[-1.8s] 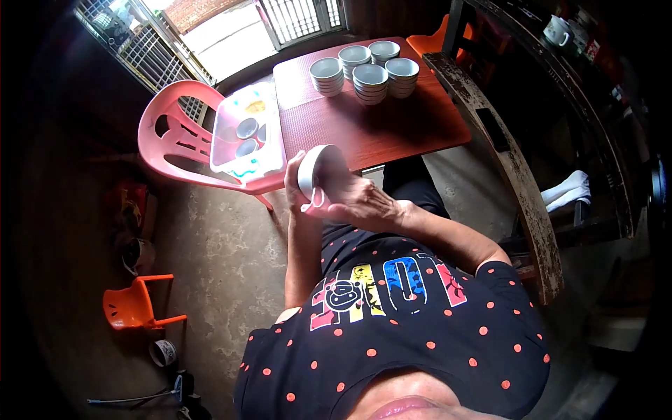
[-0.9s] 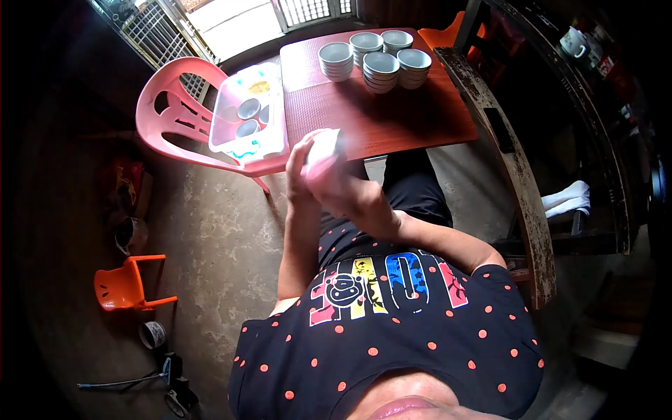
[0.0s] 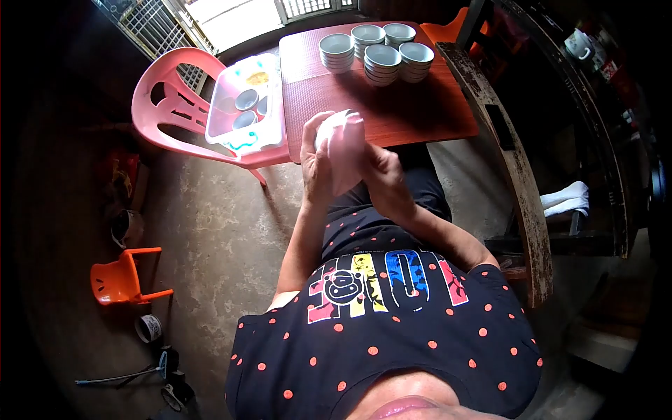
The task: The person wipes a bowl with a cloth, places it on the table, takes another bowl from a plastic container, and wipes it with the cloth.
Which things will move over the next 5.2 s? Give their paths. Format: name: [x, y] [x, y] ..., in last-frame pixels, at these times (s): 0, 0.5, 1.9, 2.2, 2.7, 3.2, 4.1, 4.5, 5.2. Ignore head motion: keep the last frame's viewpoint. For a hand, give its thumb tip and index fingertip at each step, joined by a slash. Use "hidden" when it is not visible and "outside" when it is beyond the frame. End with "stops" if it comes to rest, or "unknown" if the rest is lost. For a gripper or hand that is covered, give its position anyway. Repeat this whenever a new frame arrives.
white ceramic bowl: [334, 136] [337, 138] [341, 149] [334, 135] [331, 138] [333, 142] [333, 143] [329, 143] [330, 135]
pink cloth: [346, 149] [350, 143] [323, 166] [353, 142] [347, 142] [349, 152] [347, 147] [327, 167] [342, 141]
left hand: [328, 135]/[330, 116] [335, 132]/[333, 113] [312, 128]/[334, 126] [331, 143]/[329, 119] [320, 134]/[327, 122] [321, 132]/[332, 120] [331, 134]/[336, 118] [294, 123]/[330, 128] [325, 132]/[325, 114]
right hand: [348, 163]/[338, 151] [350, 152]/[341, 146] [332, 199]/[332, 173] [354, 144]/[340, 162] [342, 155]/[334, 161] [354, 161]/[342, 171] [344, 154]/[335, 152] [348, 174]/[330, 160] [341, 154]/[326, 149]

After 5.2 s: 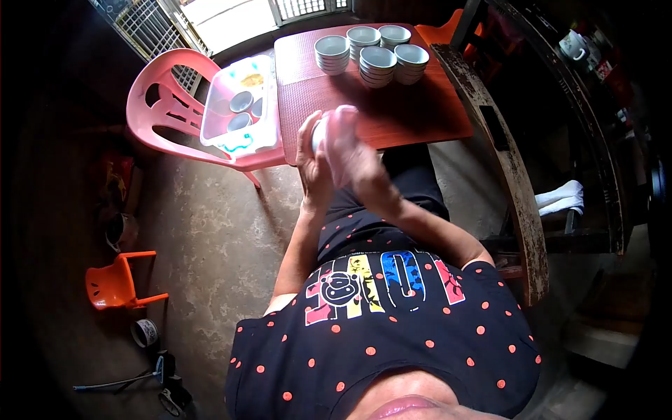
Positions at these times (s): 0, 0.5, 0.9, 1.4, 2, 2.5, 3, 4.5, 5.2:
white ceramic bowl: [327, 136] [331, 134] [333, 141] [337, 138] [344, 141] [353, 134] [350, 135] [379, 141] [363, 140]
pink cloth: [339, 143] [345, 139] [354, 141] [352, 154] [368, 134] [376, 122] [408, 104] [364, 120] [374, 111]
left hand: [321, 134]/[322, 116] [331, 142]/[323, 116] [346, 153]/[335, 119] [344, 148]/[340, 118] [357, 170]/[340, 113] [343, 152]/[333, 111] [333, 140]/[344, 123] [372, 171]/[375, 150] [363, 161]/[368, 141]
right hand: [338, 156]/[323, 151] [345, 145]/[330, 142] [352, 139]/[338, 141] [350, 161]/[340, 151] [369, 130]/[353, 125] [378, 122]/[361, 122] [410, 113]/[404, 103] [385, 112]/[362, 116] [379, 110]/[362, 112]

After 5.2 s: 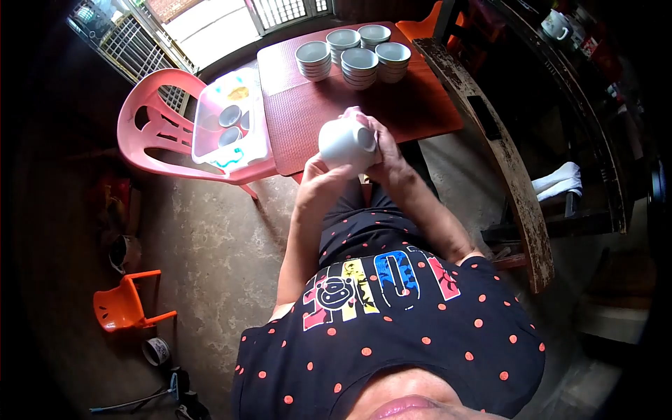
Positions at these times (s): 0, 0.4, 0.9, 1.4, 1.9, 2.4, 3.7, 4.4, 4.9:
white ceramic bowl: [346, 146] [343, 146] [337, 144] [321, 138] [338, 154] [354, 169] [362, 134] [331, 119] [357, 123]
pink cloth: [355, 115] [350, 111] [340, 120] [346, 137] [337, 153] [346, 152] [373, 117] [330, 107] [348, 108]
left hand: [348, 168]/[352, 146] [326, 153]/[337, 135] [337, 155]/[343, 136] [322, 155]/[328, 136] [346, 174]/[346, 163] [348, 184]/[357, 172] [345, 138]/[358, 136] [340, 129]/[343, 118] [362, 148]/[365, 138]
right hand: [360, 114]/[344, 118] [359, 124]/[348, 115] [341, 134]/[338, 112] [343, 165]/[339, 148] [335, 165]/[333, 150] [338, 140]/[333, 147] [369, 112]/[358, 114] [336, 132]/[333, 110] [358, 106]/[342, 111]

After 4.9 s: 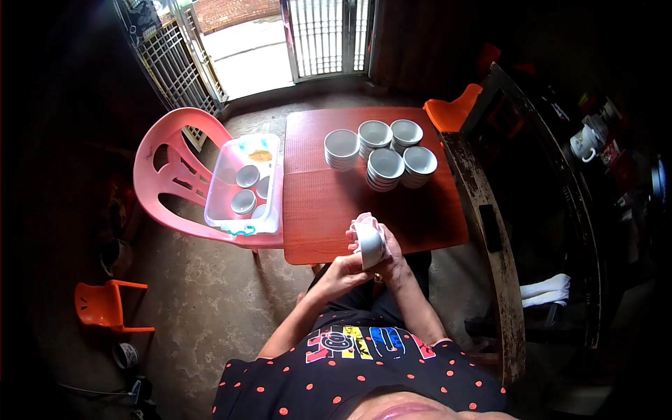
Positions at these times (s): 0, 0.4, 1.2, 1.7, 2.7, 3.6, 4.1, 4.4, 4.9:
white ceramic bowl: [370, 246] [374, 242] [365, 271] [349, 246] [332, 245] [353, 241] [353, 247] [355, 250] [344, 267]
pink cloth: [364, 225] [355, 236] [361, 254] [360, 256] [328, 268] [343, 259] [356, 249] [374, 252] [338, 269]
left hand: [368, 272]/[373, 260] [374, 270]/[378, 254] [352, 283]/[360, 271] [344, 237]/[349, 226] [320, 227]/[340, 230] [338, 234]/[351, 233] [348, 253]/[350, 233] [342, 246]/[342, 226] [349, 265]/[355, 251]
right hand: [374, 225]/[358, 226] [391, 231]/[370, 226] [355, 255]/[355, 254] [355, 256]/[350, 253] [331, 271]/[332, 255] [346, 269]/[344, 256] [362, 253]/[356, 247] [380, 236]/[365, 234] [349, 266]/[353, 247]

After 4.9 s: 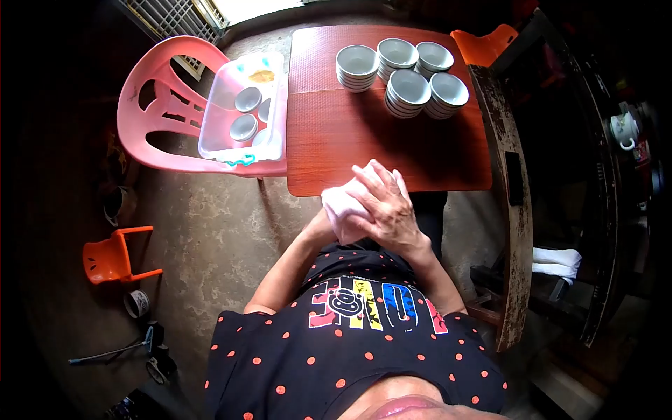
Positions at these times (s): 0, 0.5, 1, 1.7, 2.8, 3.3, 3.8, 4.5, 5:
white ceramic bowl: [354, 205] [381, 157] [357, 129] stops
pink cloth: [348, 209] [392, 206] [413, 225] [411, 223] [336, 206] [387, 220] [413, 212] [391, 237] [387, 233]
white ceramic bowl: [248, 100] [248, 100] [248, 100] [249, 98] hidden [380, 222] [384, 218] [378, 243] [366, 216]
left hand: [360, 205]/[369, 186] [377, 186]/[382, 170] [357, 154]/[368, 139] [247, 98]/[246, 92] [353, 213]/[351, 192] [381, 244]/[380, 226] [375, 237]/[375, 222] [370, 261]/[386, 243] [336, 209]/[362, 201]
right hand: [361, 207]/[366, 183] [367, 202]/[377, 185] [416, 212]/[405, 203] [416, 208]/[406, 205] [356, 199]/[357, 180] [384, 223]/[387, 208] [397, 220]/[391, 194] [387, 231]/[384, 219] [377, 235]/[386, 217]

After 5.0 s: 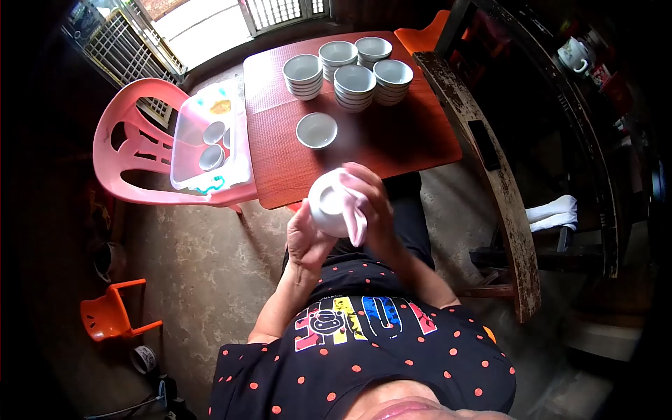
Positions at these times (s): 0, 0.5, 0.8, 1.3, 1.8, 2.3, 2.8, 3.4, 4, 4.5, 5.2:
pink cloth: [354, 207] [369, 191] [345, 204] [348, 204] [348, 189] [337, 217] [370, 183] [333, 220] [356, 210] [366, 176] [346, 226]
white ceramic bowl: [335, 204] [339, 198] [340, 215] [347, 215] [332, 203] [323, 201] [347, 201] [346, 210] [346, 220] [345, 202] [340, 225]
left hand: [301, 201]/[327, 188] [337, 225]/[341, 191] [325, 221]/[337, 194] [357, 238]/[357, 224] [325, 218]/[337, 195] [297, 215]/[321, 192] [354, 233]/[353, 218] [347, 229]/[344, 204] [340, 231]/[344, 200] [351, 235]/[352, 217] [334, 233]/[347, 210]
right hand: [345, 212]/[348, 189] [348, 187]/[345, 173] [345, 189]/[331, 179] [340, 201]/[334, 196] [350, 196]/[341, 180] [340, 213]/[334, 196] [356, 189]/[353, 166] [334, 213]/[328, 199] [349, 213]/[341, 200] [365, 174]/[344, 168] [342, 205]/[327, 205]

